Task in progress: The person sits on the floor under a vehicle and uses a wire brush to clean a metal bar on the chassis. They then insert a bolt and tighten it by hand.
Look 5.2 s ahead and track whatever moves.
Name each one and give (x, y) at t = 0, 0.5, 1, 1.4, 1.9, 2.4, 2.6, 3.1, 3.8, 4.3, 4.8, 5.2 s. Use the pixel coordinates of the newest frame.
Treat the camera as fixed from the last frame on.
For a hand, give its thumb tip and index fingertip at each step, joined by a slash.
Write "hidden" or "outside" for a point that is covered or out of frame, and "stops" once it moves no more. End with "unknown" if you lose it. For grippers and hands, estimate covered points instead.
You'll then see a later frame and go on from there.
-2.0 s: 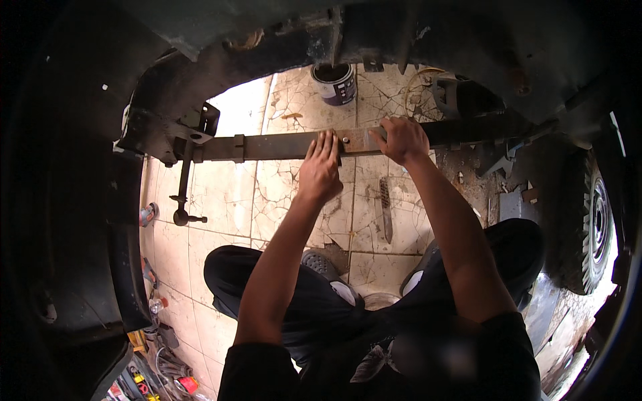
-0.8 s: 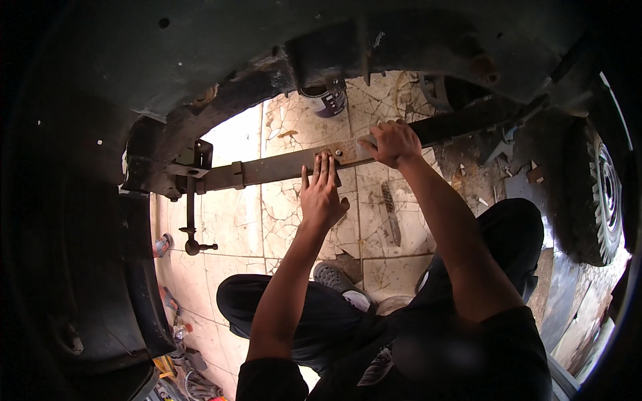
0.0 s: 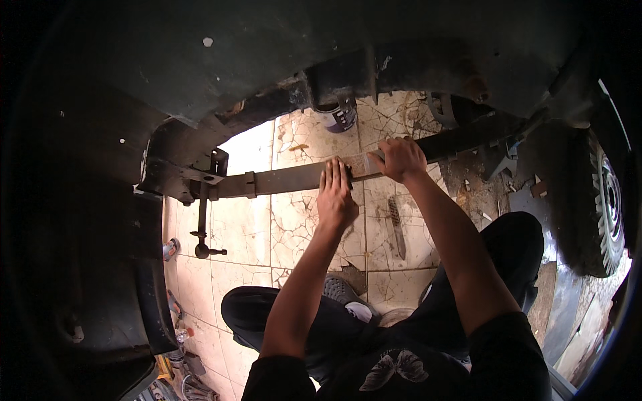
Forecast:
small folded piece of brown sandpaper: (347, 176) (340, 173) (355, 206) (355, 206) (357, 217) (352, 211) (350, 204) (335, 186) (344, 171) (344, 174) (341, 177) (351, 177)
left hand: (345, 198)/(337, 160) (347, 193)/(335, 156) (347, 231)/(339, 211) (352, 216)/(353, 201) (356, 224)/(357, 211) (352, 209)/(341, 204) (347, 203)/(344, 188) (324, 179)/(333, 174) (340, 171)/(335, 164) (341, 181)/(343, 167) (339, 183)/(345, 175) (350, 182)/(358, 174)

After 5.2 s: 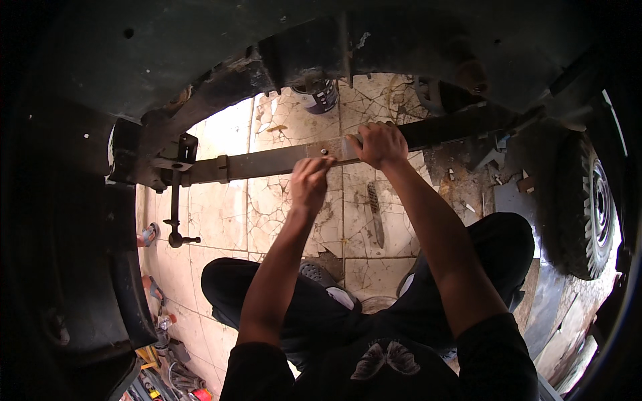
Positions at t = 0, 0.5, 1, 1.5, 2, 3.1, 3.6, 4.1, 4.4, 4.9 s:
small folded piece of brown sandpaper: (327, 162) (322, 161) (319, 163) (337, 154) (341, 156) (338, 145) (337, 151) (337, 145) (322, 146) (325, 142)
left hand: (326, 167)/(335, 158) (318, 165)/(325, 159) (315, 166)/(323, 159) (335, 154)/(340, 151) (338, 160)/(345, 155) (336, 148)/(342, 144) (335, 152)/(341, 146) (334, 150)/(341, 146) (322, 150)/(325, 148) (324, 147)/(330, 145)

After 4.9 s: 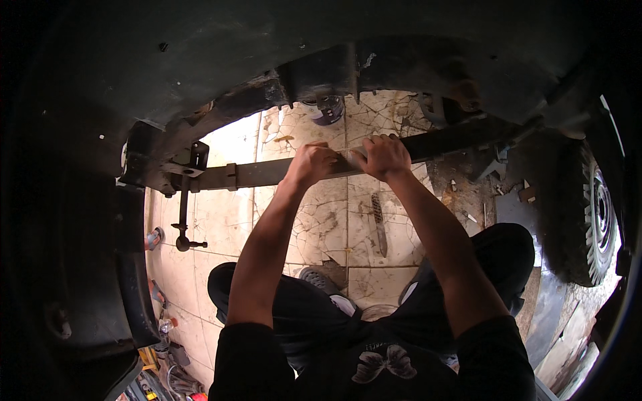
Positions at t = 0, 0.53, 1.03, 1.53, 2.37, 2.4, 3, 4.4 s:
small folded piece of brown sandpaper: (331, 153) (335, 150) (310, 161) (325, 165) (322, 175) (322, 171) (330, 166) (330, 169)
left hand: (330, 157)/(336, 156) (340, 155)/(344, 151) (314, 164)/(318, 159) (323, 166)/(326, 161) (331, 198)/(322, 161) (330, 198)/(320, 160) (340, 189)/(323, 152) (326, 192)/(323, 156)

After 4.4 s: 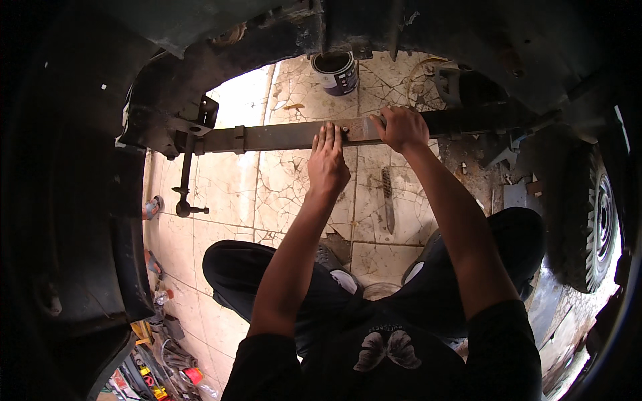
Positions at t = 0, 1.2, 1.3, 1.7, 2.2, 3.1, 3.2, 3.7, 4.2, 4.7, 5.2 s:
small folded piece of brown sandpaper: (341, 137) (345, 127) (346, 132) (346, 126) (349, 133) (346, 137) (347, 140) (344, 140) (343, 139) (334, 137) (372, 173)
left hand: (335, 161)/(335, 124) (339, 147)/(336, 110) (338, 157)/(337, 120) (340, 148)/(335, 111) (343, 154)/(339, 118) (342, 161)/(341, 128) (341, 162)/(340, 130) (343, 163)/(338, 129) (337, 159)/(339, 129) (332, 143)/(336, 139) (367, 172)/(370, 162)
right hand: (373, 117)/(387, 117) (374, 115)/(386, 116) (374, 116)/(387, 117) (372, 115)/(385, 118) (373, 124)/(374, 111) (376, 147)/(355, 126) (377, 149)/(355, 128) (376, 147)/(355, 127) (378, 145)/(355, 127) (376, 146)/(353, 127) (395, 158)/(389, 134)

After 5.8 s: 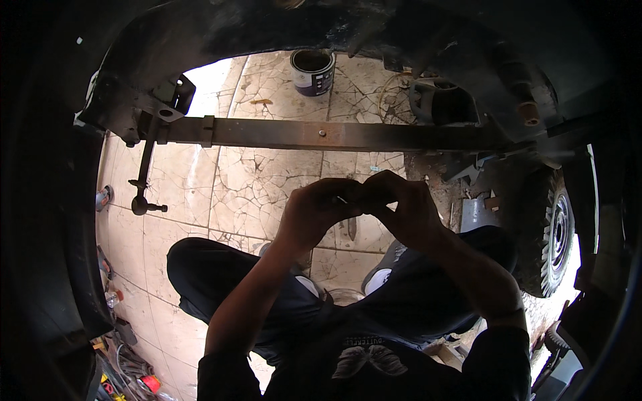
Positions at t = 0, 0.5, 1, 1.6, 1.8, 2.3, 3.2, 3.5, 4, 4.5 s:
small folded piece of brown sandpaper: (356, 198) (343, 204) (354, 203) (339, 201) (347, 181) (352, 189) (348, 194) (348, 193) (349, 199) (354, 190)
left hand: (357, 206)/(356, 193) (336, 199)/(341, 201) (349, 207)/(350, 184) (311, 180)/(308, 155) (325, 180)/(320, 156) (343, 195)/(342, 173) (341, 193)/(338, 184) (340, 192)/(339, 182) (333, 186)/(341, 183) (351, 182)/(348, 171)
right hand: (365, 203)/(368, 189) (355, 201)/(362, 185) (360, 200)/(359, 186) (352, 216)/(341, 200) (351, 219)/(359, 169) (365, 200)/(364, 180) (361, 200)/(357, 191) (357, 201)/(355, 192) (358, 206)/(355, 202) (370, 199)/(367, 193)

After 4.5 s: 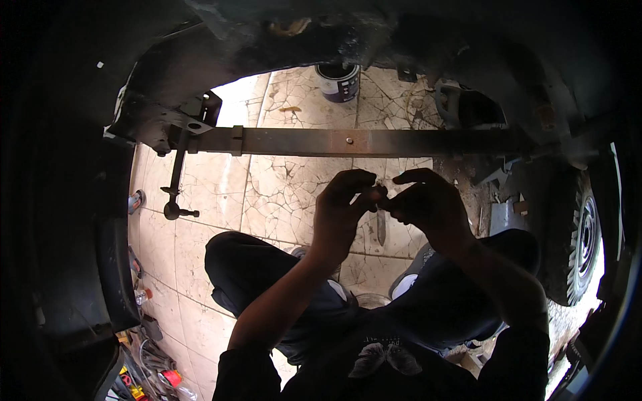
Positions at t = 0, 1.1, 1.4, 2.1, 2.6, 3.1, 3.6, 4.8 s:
small folded piece of brown sandpaper: (378, 196) (398, 198) (399, 194) (398, 193) (387, 152) (372, 139) (363, 134) (362, 128)
left hand: (375, 189)/(373, 178) (394, 197)/(397, 176) (392, 197)/(393, 181) (395, 196)/(399, 182) (373, 149)/(377, 141) (317, 147)/(325, 149) (331, 148)/(334, 160) (344, 151)/(347, 161)
right hand: (394, 206)/(391, 200) (400, 197)/(397, 181) (401, 195)/(402, 185) (398, 198)/(399, 178) (387, 158)/(390, 148) (365, 145)/(364, 137) (358, 138)/(358, 132) (360, 130)/(361, 124)

